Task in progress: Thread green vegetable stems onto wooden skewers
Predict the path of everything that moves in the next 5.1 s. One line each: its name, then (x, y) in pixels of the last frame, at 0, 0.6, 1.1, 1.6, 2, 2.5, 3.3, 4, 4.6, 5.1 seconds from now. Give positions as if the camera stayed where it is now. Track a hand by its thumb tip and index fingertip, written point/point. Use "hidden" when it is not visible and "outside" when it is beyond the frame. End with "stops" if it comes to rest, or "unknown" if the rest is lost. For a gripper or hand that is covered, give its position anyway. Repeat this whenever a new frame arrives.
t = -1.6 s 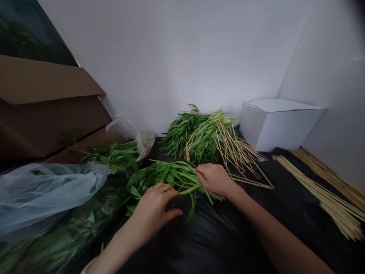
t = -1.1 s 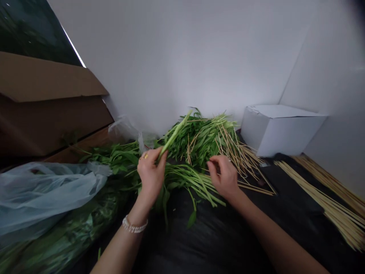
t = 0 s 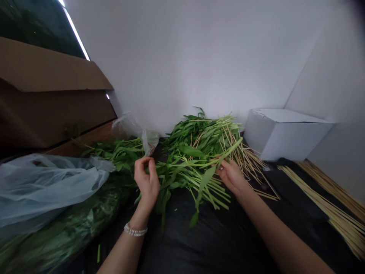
thick leafy water spinach stalk: (205, 164) (201, 166) (203, 161) (204, 166) (206, 165) (205, 165) (198, 165) (201, 172) (201, 170) (198, 171)
left hand: (152, 161)/(153, 160) (182, 174)/(185, 169) (182, 173)/(184, 169) (185, 177)/(189, 177) (155, 162)/(157, 162) (189, 176)/(187, 174) (175, 173)/(177, 174) (175, 166)/(177, 169) (189, 180)/(188, 187) (179, 178)/(181, 183)
right hand: (218, 158)/(218, 157) (215, 160)/(214, 161) (216, 159)/(214, 162) (212, 162)/(209, 162) (219, 156)/(217, 160) (212, 161)/(208, 163) (211, 162)/(208, 161) (211, 164)/(210, 164) (212, 163)/(206, 164) (207, 167)/(201, 166)

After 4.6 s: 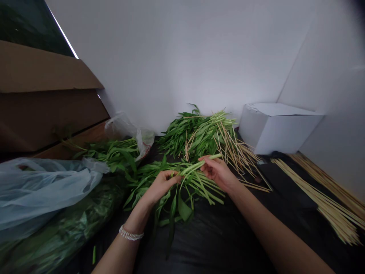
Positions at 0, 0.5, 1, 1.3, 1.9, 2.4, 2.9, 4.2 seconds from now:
thick leafy water spinach stalk: (195, 167) (192, 167) (203, 161) (210, 163) (204, 153) (192, 160) (190, 171) (195, 173)
left hand: (183, 177)/(182, 184) (173, 175)/(175, 180) (156, 160)/(157, 162) (161, 183)/(167, 188) (183, 189)/(188, 183) (152, 163)/(153, 154) (180, 175)/(185, 168) (162, 164)/(166, 160)
right hand: (204, 159)/(199, 161) (200, 163)/(195, 163) (212, 154)/(208, 151) (212, 153)/(212, 148) (215, 153)/(220, 150) (203, 164)/(209, 160) (192, 174)/(198, 169) (195, 173)/(192, 170)

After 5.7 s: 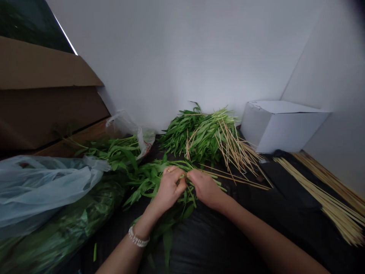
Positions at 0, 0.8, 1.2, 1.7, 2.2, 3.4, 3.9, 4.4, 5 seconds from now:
thick leafy water spinach stalk: (186, 177) (195, 164) (194, 176) (183, 200) (188, 220) stops
slender leafy water spinach stalk: hidden hidden hidden hidden (185, 172) (184, 159) (186, 169) (188, 162) (189, 164)
left hand: (184, 176)/(185, 182) (187, 194)/(192, 188) (192, 189)/(192, 175) (188, 212)/(186, 201) (124, 262)/(133, 236) (166, 163)/(169, 157) (168, 163)/(167, 161) (171, 165)/(171, 164) (172, 170)/(175, 168)
right hand: (191, 179)/(188, 185) (197, 166)/(192, 165) (191, 182)/(184, 167) (179, 210)/(168, 188) (199, 176)/(202, 177) (197, 167)/(195, 165) (195, 171)/(191, 170) (199, 161)/(196, 161) (198, 163)/(196, 162)

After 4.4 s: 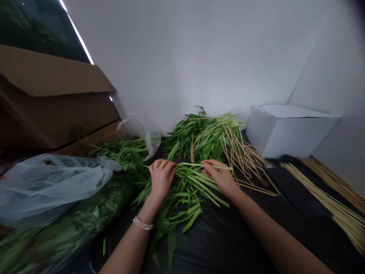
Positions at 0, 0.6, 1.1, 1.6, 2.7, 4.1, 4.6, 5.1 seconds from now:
slender leafy water spinach stalk: (193, 164) (194, 166) (199, 161) (196, 168) (197, 168) (199, 169) (196, 176) (194, 177)
left hand: (176, 167)/(177, 166) (177, 171)/(180, 170) (161, 161)/(164, 161) (182, 170)/(182, 164) (168, 167)/(170, 172) (167, 165)/(169, 168) (193, 182)/(193, 180) (194, 182)/(193, 183)
right hand: (204, 163)/(201, 164) (202, 165)/(200, 165) (210, 159)/(207, 159) (201, 166)/(199, 166) (207, 161)/(207, 167) (204, 165)/(202, 166) (196, 174)/(197, 175) (195, 182)/(194, 182)

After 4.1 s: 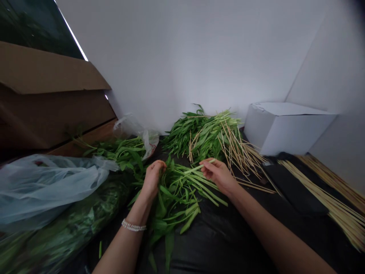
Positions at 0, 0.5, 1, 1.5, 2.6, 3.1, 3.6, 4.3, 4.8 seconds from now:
slender leafy water spinach stalk: (197, 168) (194, 175) (192, 176) (190, 178) (192, 178) (163, 201) hidden hidden hidden
long curved water spinach stalk: hidden hidden hidden hidden hidden (191, 180) (191, 180) (198, 148) (194, 181)
left hand: (165, 165)/(167, 168) (191, 181)/(191, 180) (192, 182)/(191, 183) (190, 175)/(189, 182) (190, 180)/(190, 176) (165, 197)/(168, 201) unknown
right hand: (202, 164)/(200, 165) (194, 174)/(195, 174) (193, 181)/(192, 181) (193, 176)/(190, 181) (192, 180)/(187, 165) (197, 179)/(199, 181) (198, 183)/(199, 180) (208, 164)/(207, 164) (196, 172)/(193, 172)

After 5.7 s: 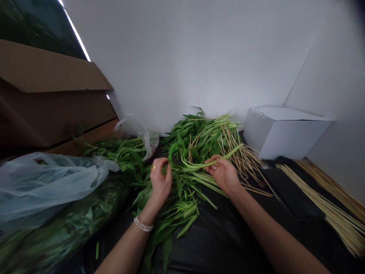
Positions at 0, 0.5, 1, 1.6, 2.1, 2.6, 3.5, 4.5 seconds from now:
left hand: (169, 164)/(170, 162) (181, 170)/(185, 167) (185, 173)/(187, 169) (178, 169)/(181, 171) (149, 158)/(151, 155) (180, 168)/(175, 163) (177, 170)/(181, 173) (189, 177)/(191, 173)
right hand: (217, 160)/(215, 160) (216, 160)/(214, 160) (215, 160)/(214, 161) (209, 161)/(207, 163) (209, 160)/(206, 159) (203, 168)/(200, 164) (200, 169)/(196, 168) (195, 175)/(195, 172)

